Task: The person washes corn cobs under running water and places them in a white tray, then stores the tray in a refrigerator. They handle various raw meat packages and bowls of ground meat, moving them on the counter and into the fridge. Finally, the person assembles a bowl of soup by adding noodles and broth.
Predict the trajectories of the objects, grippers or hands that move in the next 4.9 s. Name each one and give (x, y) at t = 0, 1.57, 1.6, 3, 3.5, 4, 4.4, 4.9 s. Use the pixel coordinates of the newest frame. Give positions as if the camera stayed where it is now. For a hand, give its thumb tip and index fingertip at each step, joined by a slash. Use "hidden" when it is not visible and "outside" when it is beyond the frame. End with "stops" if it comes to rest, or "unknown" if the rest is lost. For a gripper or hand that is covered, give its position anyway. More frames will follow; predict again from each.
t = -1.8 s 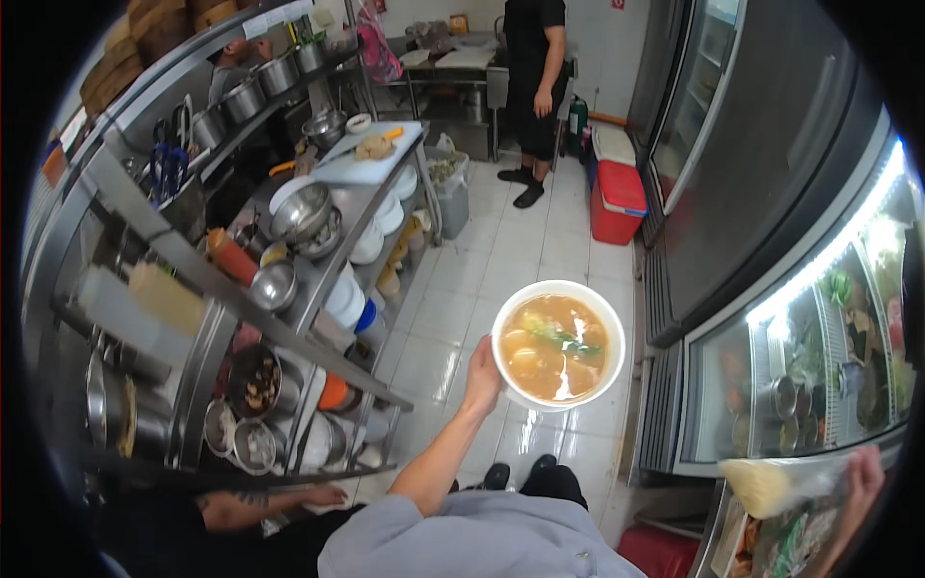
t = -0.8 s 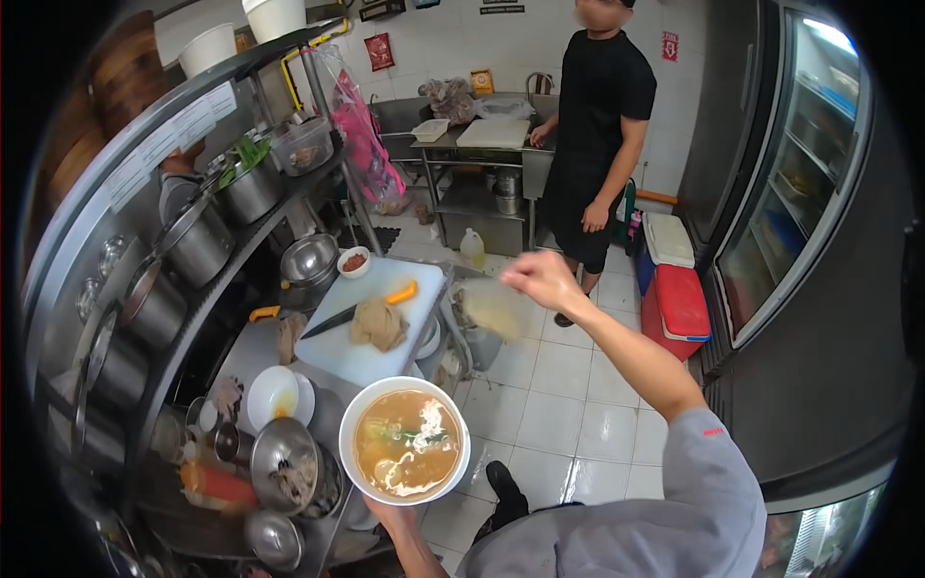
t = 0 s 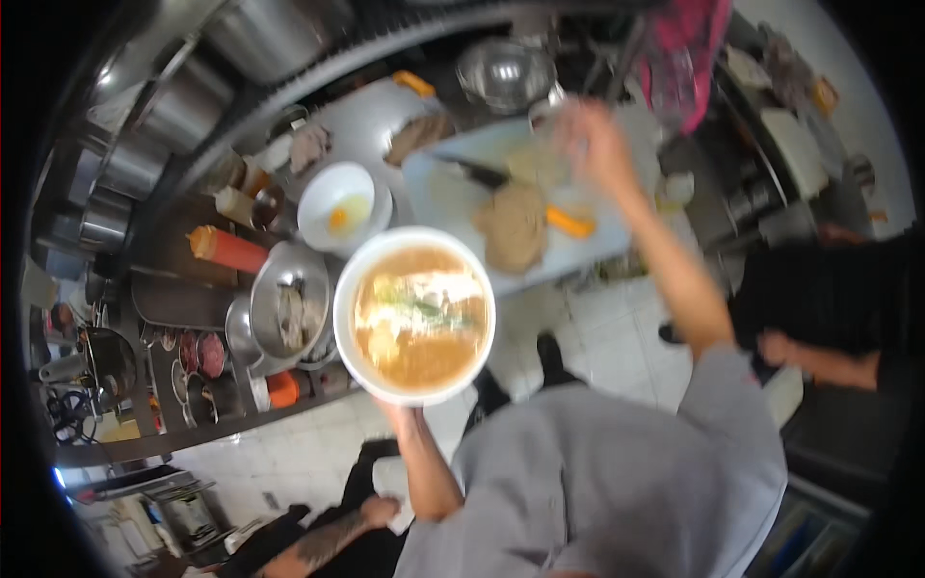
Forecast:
white bowl of soup: (415, 315) (474, 243) (475, 242) (479, 249) stops
clear plastic noodle bag: (538, 156) (542, 168) (542, 168) (542, 168) (542, 168) (547, 178) (592, 123) (556, 175)
beige cloth: (513, 225) hidden hidden (667, 172) (664, 156) (588, 191) (594, 186) hidden
left hand: (380, 353)/(370, 336) (421, 265)/(419, 257) (420, 266)/(418, 258) (450, 413)/(450, 415) (480, 353)/(482, 348) (544, 152)/(537, 142) (590, 94)/(580, 87) (455, 184)/(443, 184)
right hand: (554, 136)/(553, 111) (517, 259)/(508, 252) (517, 259)/(509, 253) (699, 156)/(695, 154) (720, 121)/(710, 118) (604, 202)/(597, 189) (593, 195)/(591, 183) (592, 192)/(593, 170)

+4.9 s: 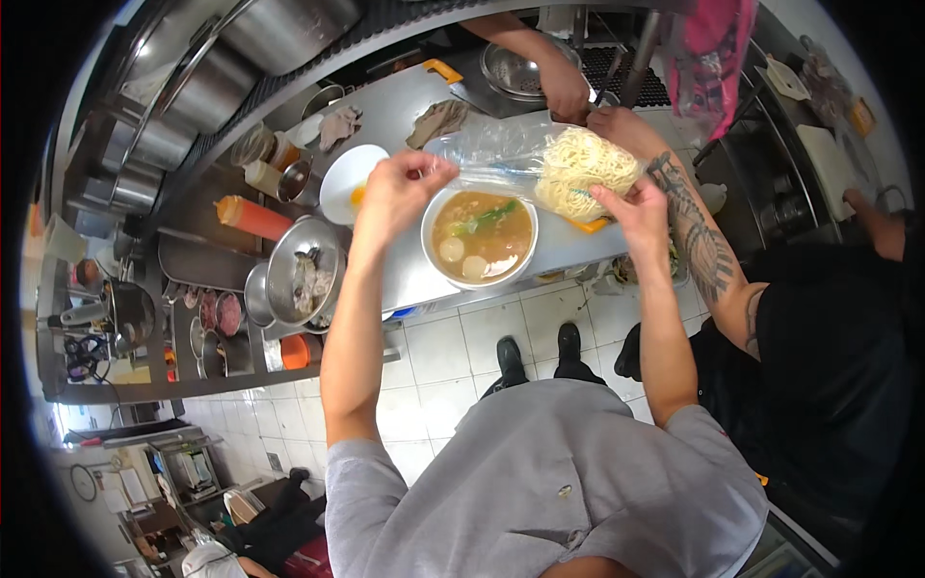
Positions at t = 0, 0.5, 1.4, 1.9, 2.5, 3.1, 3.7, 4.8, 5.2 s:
clear plastic noodle bag: (556, 168) (533, 191) (486, 205) (462, 176) (455, 138) (515, 165) hidden hidden hidden
metal tongs: (618, 71) (618, 71) (618, 71) (618, 71) (618, 71) (618, 71) (618, 71) (605, 84) (588, 47)
left hand: (456, 171)/(446, 170) (484, 232)/(474, 235) (475, 152)/(478, 140) (423, 108)/(416, 99) (448, 158)/(436, 128) (496, 166)/(493, 141) (395, 295)/(390, 287) (401, 271)/(399, 267) (405, 267)/(402, 267)
right hand: (595, 187)/(600, 166) (567, 184)/(566, 168) (526, 185)/(524, 152) (475, 124)/(474, 116) (461, 114)/(455, 104) (521, 167)/(534, 146) (661, 182)/(662, 164) (613, 55)/(611, 50) (646, 69)/(630, 49)

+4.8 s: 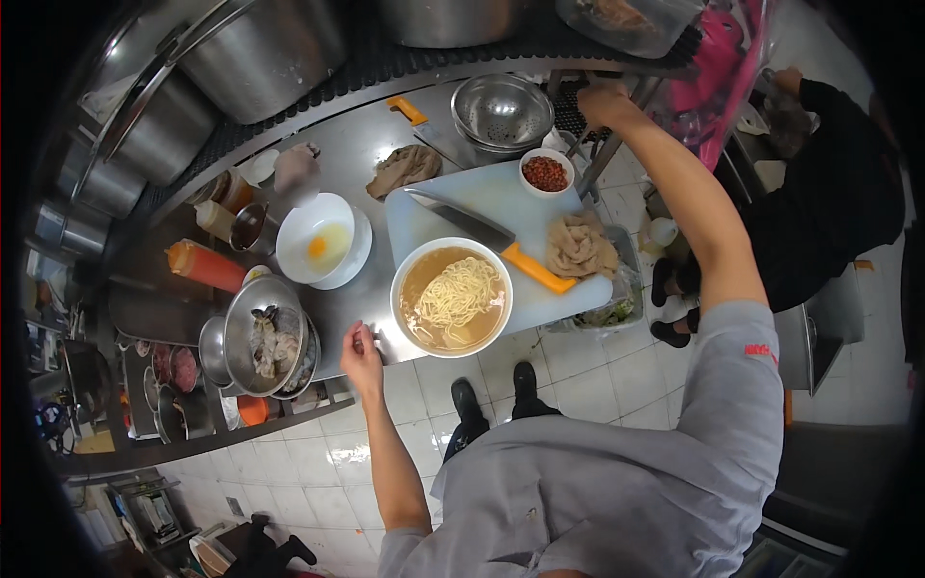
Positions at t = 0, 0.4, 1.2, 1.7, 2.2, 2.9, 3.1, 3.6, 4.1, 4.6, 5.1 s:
metal tongs: (581, 137) (581, 107) (649, 283) (741, 394) (773, 404) (804, 366) (800, 352) (792, 345) (801, 297) (822, 256) (813, 273)
green and blue sponge: hidden hidden hidden hidden (806, 345) (806, 345) (806, 345) (806, 345) (806, 345) (809, 333) (813, 322)
left hand: (364, 331)/(361, 325) (368, 325)/(364, 324) (537, 372)/(541, 359) (738, 420)/(740, 405) (767, 404)/(775, 398) (804, 378)/(800, 378) (802, 365)/(799, 357) (795, 361)/(792, 349) (803, 312)/(799, 305) (823, 266)/(820, 259) (813, 287)/(811, 277)
right hand: (593, 108)/(591, 101) (637, 135)/(623, 112) (665, 347)/(660, 328) (716, 433)/(727, 421) (836, 443)/(837, 438) (814, 382)/(816, 376) (807, 363)/(807, 357) (824, 248)/(820, 244) (817, 250)/(816, 254) (788, 357)/(781, 349) (807, 319)/(801, 314)

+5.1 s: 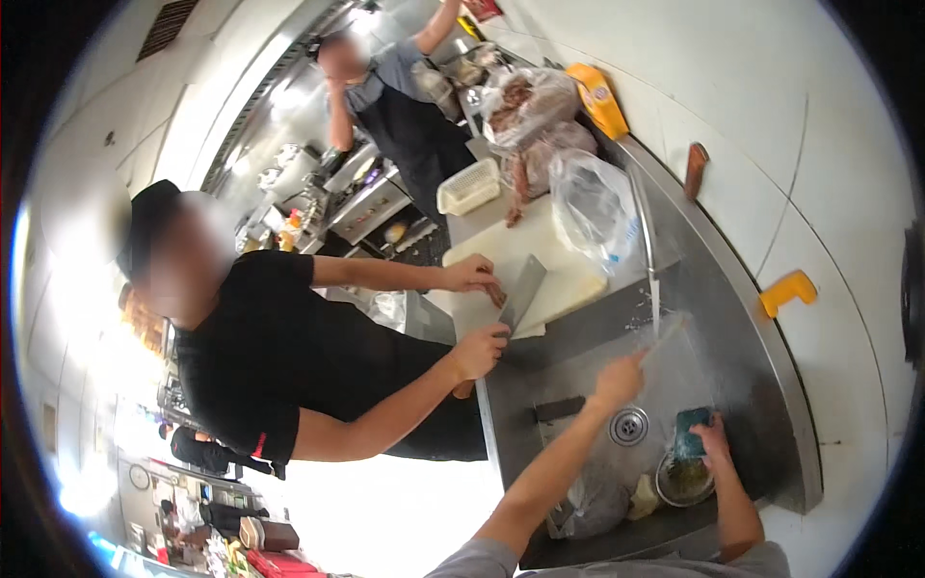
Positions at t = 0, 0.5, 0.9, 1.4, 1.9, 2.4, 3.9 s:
metal tongs: (659, 340) (658, 374) (643, 376) (619, 386) (621, 378) (630, 381) (638, 383)
green and blue sponge: (691, 432) (657, 373) (660, 363) (635, 349) (670, 345) (639, 365) (638, 347)
left hand: (634, 376)/(641, 354) (634, 413)/(635, 394) (636, 416)/(634, 400) (607, 417)/(609, 405) (603, 414)/(609, 404) (617, 413)/(620, 405) (619, 428)/(623, 412)
right hand: (688, 426)/(697, 411) (661, 348)/(659, 351) (666, 328)/(670, 335) (622, 353)/(635, 340) (681, 328)/(669, 329) (648, 343)/(643, 354) (645, 347)/(642, 349)

